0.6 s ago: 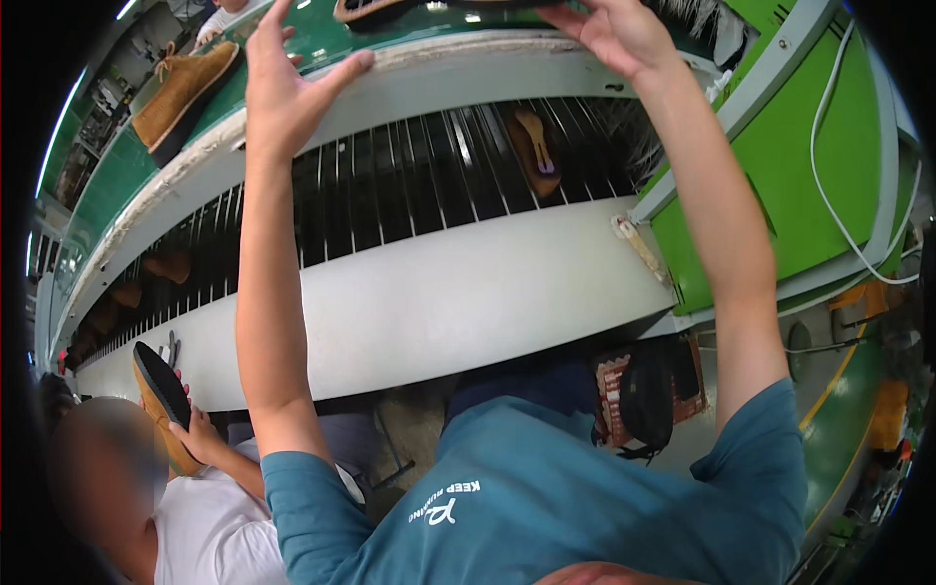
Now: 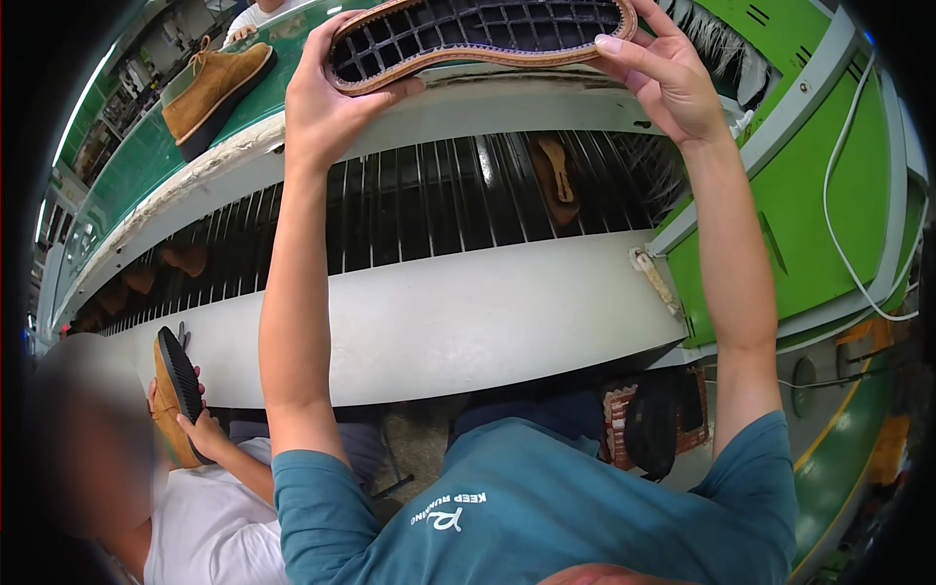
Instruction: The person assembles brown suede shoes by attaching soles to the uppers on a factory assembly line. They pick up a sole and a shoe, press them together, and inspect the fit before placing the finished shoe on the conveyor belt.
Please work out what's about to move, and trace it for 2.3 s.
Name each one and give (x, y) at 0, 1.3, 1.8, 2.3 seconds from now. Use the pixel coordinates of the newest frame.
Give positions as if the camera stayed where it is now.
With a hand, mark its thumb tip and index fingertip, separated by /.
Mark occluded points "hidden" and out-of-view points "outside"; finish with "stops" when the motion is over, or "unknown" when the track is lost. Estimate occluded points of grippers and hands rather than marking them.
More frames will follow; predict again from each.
brown suede shoe upper on a last: (556, 175) (560, 178) (567, 168) (499, 172)
right hand: (609, 42)/outside (558, 189)/(572, 170) (603, 165)/(577, 172) (502, 197)/(523, 167)

